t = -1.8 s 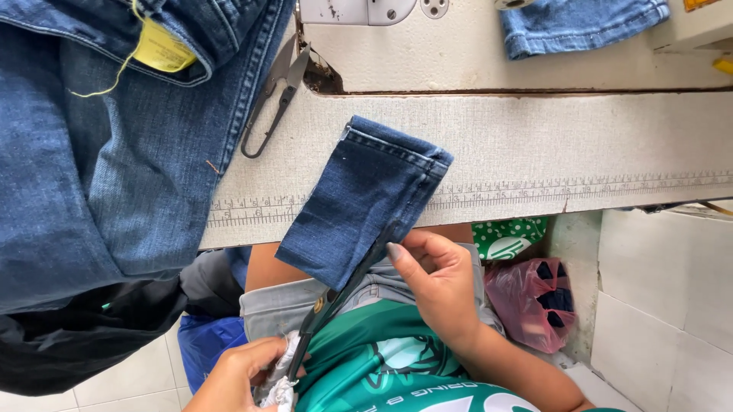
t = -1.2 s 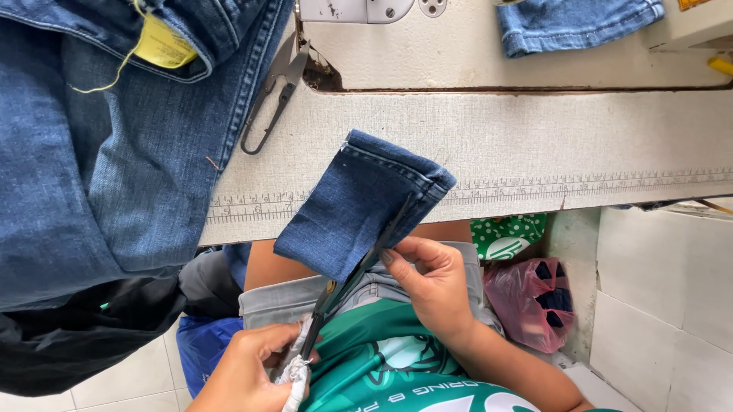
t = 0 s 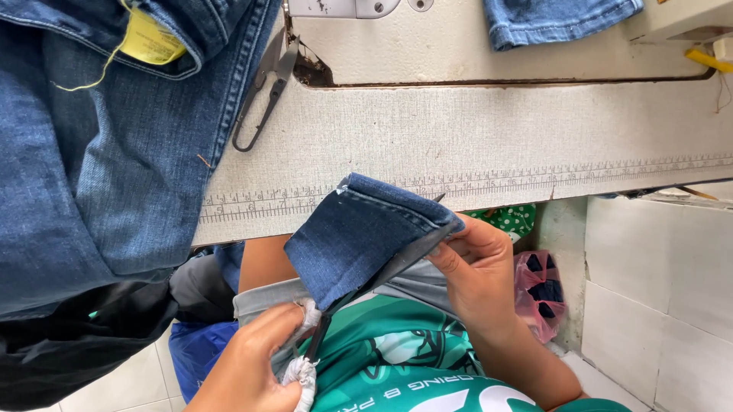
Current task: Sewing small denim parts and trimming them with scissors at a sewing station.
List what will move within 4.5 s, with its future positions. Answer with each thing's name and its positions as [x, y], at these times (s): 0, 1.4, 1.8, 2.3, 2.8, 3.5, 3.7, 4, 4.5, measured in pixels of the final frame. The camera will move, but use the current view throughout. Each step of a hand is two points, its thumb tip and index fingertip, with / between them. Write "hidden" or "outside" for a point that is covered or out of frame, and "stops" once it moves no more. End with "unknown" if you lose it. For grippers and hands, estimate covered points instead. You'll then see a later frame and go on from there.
large tailor scissors with cloth-wrapped handles: [322, 318] [382, 279] [401, 265] [394, 137] [425, 29] [445, 46] stops
dark denim leg piece: [364, 237] [391, 229] [398, 280] stops
narrow denim hem loop: hidden hidden [472, 224] [523, 289] [400, 258] [443, 249] [442, 252] [380, 247] [404, 231]
left hand: [291, 378]/[310, 320] [339, 353]/[363, 294] [356, 337]/[370, 323] [395, 238]/[336, 258] [431, 108]/[402, 109] [417, 239]/[432, 201] [401, 225]/[417, 182] [334, 210]/[326, 164] [307, 213]/[285, 157]
right hand: [430, 248]/[428, 226] [453, 250]/[455, 243] [477, 222]/[477, 212] [575, 265]/[560, 256] [403, 288]/[407, 275] [500, 204]/[472, 250] [487, 214]/[459, 250] [461, 268]/[436, 248] [483, 234]/[452, 233]

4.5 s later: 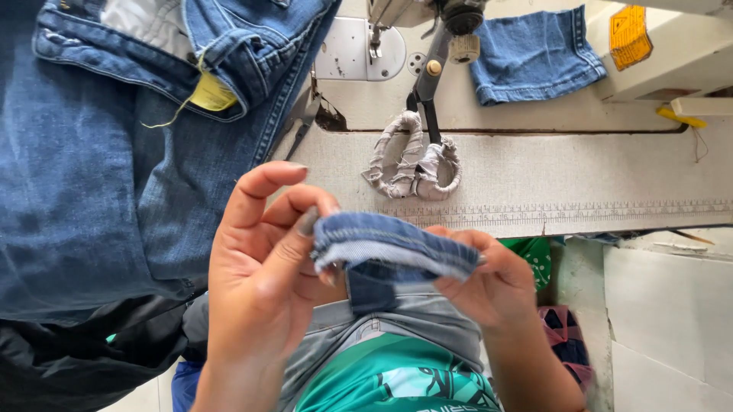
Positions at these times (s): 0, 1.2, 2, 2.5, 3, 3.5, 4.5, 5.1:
narrow denim hem loop: [392, 245] [462, 217] [464, 261] [463, 259] [460, 258] [459, 255] [469, 258] [467, 253]
small black thread snips: [301, 124] [324, 131] [428, 244] [425, 301] [427, 304] [426, 303] [460, 300] [435, 306]
left hand: [310, 218]/[297, 178] [304, 160]/[310, 153] [401, 267]/[429, 232] [446, 295]/[440, 279] [451, 315]/[446, 282] [452, 304]/[443, 276] [464, 313]/[451, 287] [459, 310]/[452, 281]
right hand: [466, 256]/[438, 254] [487, 248]/[474, 223] [491, 294]/[477, 279] [488, 306]/[475, 288] [486, 304]/[471, 284] [487, 299]/[473, 280] [489, 312]/[472, 291] [491, 299]/[473, 279]

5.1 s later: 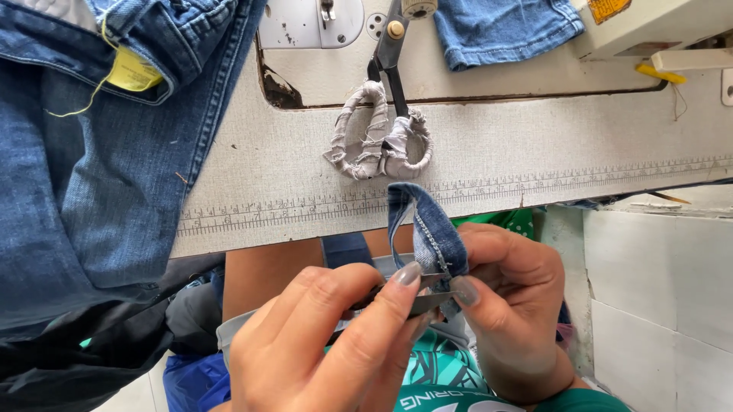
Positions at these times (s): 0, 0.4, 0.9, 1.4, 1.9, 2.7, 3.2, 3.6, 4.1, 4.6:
narrow denim hem loop: [432, 235] [430, 239] [425, 243] [433, 237] [433, 244] [442, 239] [444, 251] [428, 241] [424, 242] [418, 220]
small black thread snips: [395, 298] [395, 299] [390, 302] [392, 300] [384, 309] [401, 291] [419, 290] [365, 293] [305, 248] [412, 291]
left hand: [421, 301]/[411, 269] [415, 295]/[405, 270] [416, 307]/[400, 274] [417, 297]/[400, 276] [408, 320]/[425, 284] [425, 304]/[412, 270] [419, 299]/[406, 283] [436, 329]/[398, 245] [357, 226]/[356, 224] [411, 266]/[415, 242]
right hand: [458, 284]/[440, 262] [453, 286]/[437, 265] [454, 290]/[435, 273] [452, 293]/[443, 265] [457, 298]/[444, 276] [458, 291]/[446, 267] [447, 304]/[439, 283] [452, 283]/[438, 271] [443, 272]/[434, 266] [440, 266]/[432, 255]

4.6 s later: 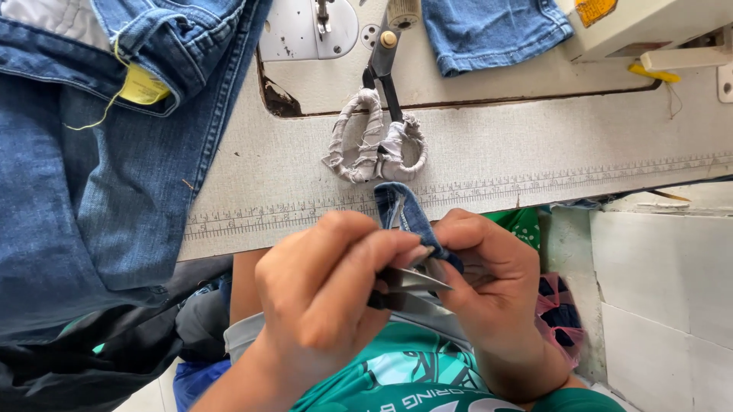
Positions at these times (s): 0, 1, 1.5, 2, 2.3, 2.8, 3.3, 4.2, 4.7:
narrow denim hem loop: [410, 222] [429, 221] [435, 230] [432, 229] [434, 231] [435, 237] [411, 227] [429, 224] [434, 230]
small black thread snips: [403, 288] [388, 283] [391, 279] [397, 277] [410, 273] [407, 271] [389, 291] [385, 282] [408, 277]
left hand: [401, 265]/[406, 242] [418, 291]/[410, 263] [429, 282]/[409, 264] [426, 284]/[411, 258] [416, 287]/[404, 257] [415, 281]/[398, 267] [404, 263]/[403, 248] [411, 294]/[400, 258] [424, 289]/[410, 253]
right hand: [432, 266]/[425, 256] [455, 260]/[446, 249] [448, 272]/[446, 252] [446, 275]/[440, 252] [441, 276]/[431, 253] [442, 285]/[429, 259] [429, 279]/[408, 258] [444, 270]/[428, 249] [442, 277]/[428, 249]

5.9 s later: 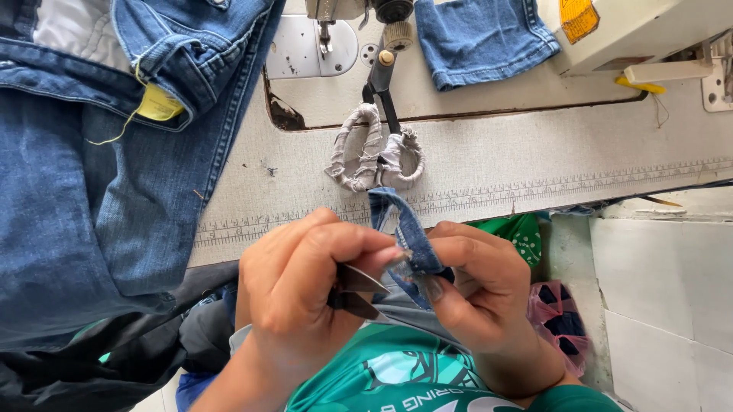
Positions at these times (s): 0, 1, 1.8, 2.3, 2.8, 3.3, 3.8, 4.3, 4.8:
narrow denim hem loop: [409, 238] [419, 229] [422, 232] [425, 230] [407, 226] [411, 232] [424, 227] stops
small black thread snips: [353, 292] [398, 271] [404, 271] [409, 261] [384, 285] [271, 221] [384, 282] [384, 279] [368, 287]
left hand: [391, 249]/[387, 246] [415, 287]/[394, 243] [413, 285]/[400, 252] [413, 272]/[399, 253] [397, 270]/[411, 218] [309, 207]/[300, 216] [412, 299]/[398, 260] [415, 301]/[400, 257] [386, 290]/[401, 262]
right hand: [425, 277]/[405, 264] [436, 259]/[427, 254] [431, 265]/[423, 264] [432, 268]/[426, 257] [429, 258]/[422, 257] [428, 265]/[411, 259] [439, 270]/[430, 257] [436, 273]/[430, 253] [442, 274]/[430, 265]

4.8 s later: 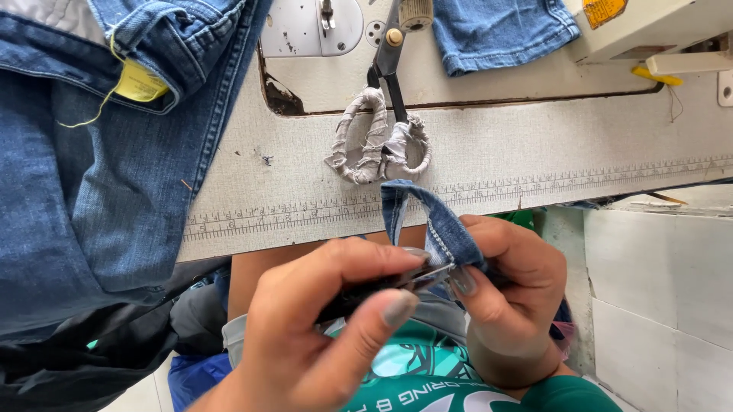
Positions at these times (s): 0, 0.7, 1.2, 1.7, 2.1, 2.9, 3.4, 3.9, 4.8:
narrow denim hem loop: [436, 229] [438, 222] [427, 225] [424, 223] [415, 238] [386, 241] [384, 219] [378, 237] [417, 231]
small black thread snips: [378, 292] [409, 265] [419, 270] [422, 257] [351, 279] [374, 257] [330, 296] [314, 246] [396, 281]
left hand: [400, 298]/[414, 265] [425, 292]/[406, 252] [433, 283]/[409, 249] [433, 274]/[401, 256] [412, 310]/[382, 221] [396, 261]/[403, 212] [363, 277]/[362, 263] [361, 234]/[359, 215] [411, 286]/[396, 256]
right hand: [455, 275]/[442, 264] [456, 260]/[445, 244] [444, 267]/[431, 250] [435, 272]/[423, 253] [432, 271]/[417, 256] [432, 271]/[401, 263] [409, 265]/[370, 220] [406, 273]/[387, 262] [436, 272]/[431, 240]

